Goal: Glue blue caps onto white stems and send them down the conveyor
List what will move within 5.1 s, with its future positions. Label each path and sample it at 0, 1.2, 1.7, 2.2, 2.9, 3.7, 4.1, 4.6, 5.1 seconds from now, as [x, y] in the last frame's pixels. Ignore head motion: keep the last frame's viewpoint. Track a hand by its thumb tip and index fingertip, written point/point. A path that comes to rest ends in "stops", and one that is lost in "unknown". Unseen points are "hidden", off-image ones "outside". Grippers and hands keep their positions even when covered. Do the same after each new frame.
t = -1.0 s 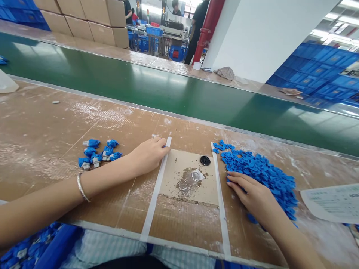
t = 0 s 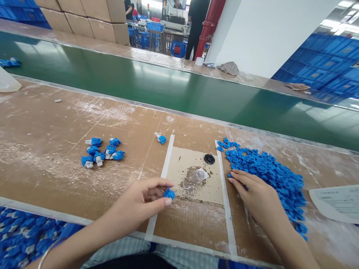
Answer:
blue and white stem piece: [169, 194] [175, 198] [176, 200] [145, 179] [128, 164] [114, 151] stops
blue and white stem piece: [161, 138] [161, 138] [161, 138] [161, 138] [161, 142] [167, 195] [166, 203] [166, 202] [178, 205]
small blue cap: [229, 176] [193, 193] [186, 198] hidden hidden hidden hidden hidden hidden
small blue cap: hidden hidden hidden hidden [221, 151] [225, 163] [226, 167] [199, 176] [190, 201]
left hand: [171, 196]/[173, 186] [176, 194]/[177, 180] [181, 197]/[180, 179] [151, 182]/[156, 173] [154, 145]/[163, 141] [169, 199]/[176, 191] [168, 204]/[170, 192] [168, 201]/[169, 187] [179, 208]/[179, 182]
right hand: [234, 178]/[228, 177] [197, 199]/[200, 181] [188, 205]/[190, 190] [220, 158]/[216, 156] [221, 153]/[219, 153] [228, 168]/[221, 170] [226, 168]/[222, 164] [201, 181]/[197, 170] [196, 209]/[198, 188]

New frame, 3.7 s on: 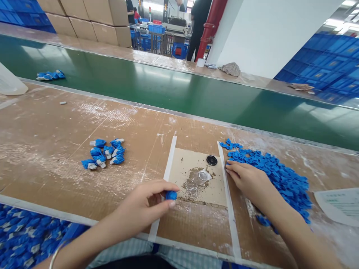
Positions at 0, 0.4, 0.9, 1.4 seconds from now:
blue and white stem piece: [171, 196] [169, 204] [169, 203] [181, 206]
small blue cap: [228, 164] [229, 168] [202, 178] [194, 202]
left hand: [173, 200]/[179, 192] [171, 205]/[173, 193] [171, 202]/[172, 188] [183, 209]/[182, 183]
right hand: [231, 169]/[224, 171] [229, 169]/[225, 166] [204, 183]/[200, 172] [200, 210]/[202, 189]

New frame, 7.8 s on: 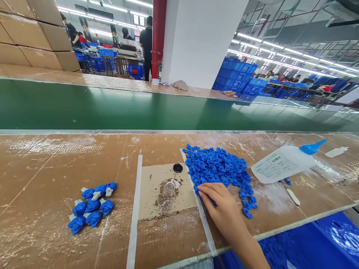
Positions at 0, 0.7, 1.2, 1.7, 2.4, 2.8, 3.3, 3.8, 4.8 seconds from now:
blue and white stem piece: [107, 207] [107, 207] [112, 217] [138, 246] [142, 238] [140, 238] [139, 238] [133, 242] [43, 223]
small blue cap: hidden hidden [200, 207] [200, 206] [169, 194] [161, 220] [154, 233] hidden hidden
blue and white stem piece: [93, 218] [93, 218] [93, 218] [93, 218] [93, 218] [93, 218] [93, 218] [93, 218] [93, 231]
right hand: [204, 191]/[197, 187] [207, 209]/[197, 205] [206, 211]/[197, 207] [205, 211]/[198, 207] [173, 197]/[165, 184] [166, 228]/[165, 204] [157, 241]/[157, 216] [191, 198]/[190, 191] [195, 204]/[190, 197]

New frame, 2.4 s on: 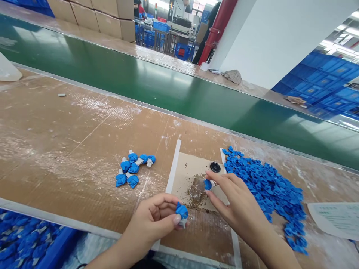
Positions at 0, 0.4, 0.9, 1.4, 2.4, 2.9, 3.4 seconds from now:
blue and white stem piece: [182, 214] [182, 214] [181, 213] [172, 212] [105, 163] stops
small blue cap: [208, 185] [200, 207] [189, 214] hidden hidden hidden hidden
blue and white stem piece: [133, 180] [133, 180] [133, 180] [133, 180] [134, 185] [154, 207] [187, 215]
small blue cap: hidden hidden hidden hidden [225, 197] [217, 188] [211, 200]
left hand: [184, 216]/[182, 207] [184, 215]/[184, 207] [184, 214]/[185, 206] [180, 220]/[175, 209] [128, 189]/[140, 183] [149, 209]/[163, 200] [187, 205]/[184, 194]
right hand: [211, 189]/[206, 174] [203, 215]/[209, 194] [190, 221]/[196, 201] [230, 199]/[228, 191] [229, 205]/[221, 195] [220, 194]/[218, 184] [215, 207]/[217, 198]

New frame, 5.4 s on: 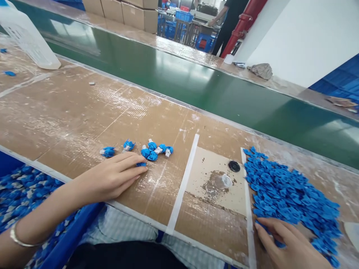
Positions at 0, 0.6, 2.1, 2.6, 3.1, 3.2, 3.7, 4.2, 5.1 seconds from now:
blue and white stem piece: [141, 164] [153, 181] [198, 202] [128, 158] hidden hidden hidden [121, 144] [121, 144]
small blue cap: [258, 223] [228, 180] hidden hidden hidden hidden hidden hidden hidden
blue and white stem piece: [145, 152] [145, 152] [145, 152] [145, 152] [147, 153] [146, 152] [142, 152] [182, 187] [180, 188]
small blue cap: hidden hidden [277, 245] [263, 236] [255, 231] [255, 231] [259, 233] [255, 238] [232, 182]
left hand: [135, 173]/[151, 173] [150, 185]/[158, 175] [201, 206]/[193, 191] [129, 159]/[133, 154] [144, 156]/[149, 150] [145, 156]/[148, 149] [144, 159]/[142, 148] [181, 187]/[180, 178] [180, 188]/[179, 178]
right hand: [262, 229]/[257, 223] [228, 184]/[231, 173] [218, 232]/[223, 214] unknown

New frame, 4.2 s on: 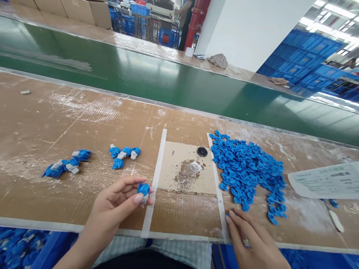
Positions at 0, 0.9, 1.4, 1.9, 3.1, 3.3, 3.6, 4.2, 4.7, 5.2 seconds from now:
blue and white stem piece: [144, 191] [141, 194] [150, 195] [164, 207] [77, 163] stops
small blue cap: [228, 214] [197, 171] [188, 183] [176, 202] hidden hidden hidden hidden hidden hidden
blue and white stem piece: [114, 151] [114, 151] [114, 151] [114, 151] [114, 151] [114, 151] [115, 156] [154, 194] [168, 199] [166, 200]
small blue cap: hidden hidden hidden hidden [224, 189] [223, 192] [221, 195] [198, 175] [191, 179] [176, 199]
left hand: [143, 192]/[144, 182] [142, 194]/[144, 183] [153, 197]/[155, 187] [166, 206]/[164, 186] [84, 164]/[89, 158] [94, 163]/[101, 155] [109, 160]/[122, 154] [150, 197]/[154, 187] [167, 205]/[171, 193] [168, 204]/[172, 192]
right hand: [232, 226]/[226, 214] [199, 177]/[199, 166] [191, 188]/[197, 181] [180, 208]/[189, 199] [224, 189]/[221, 187] [224, 192]/[225, 191] [235, 211]/[219, 202] [202, 178]/[202, 168] [192, 183]/[194, 173] [179, 207]/[182, 190]

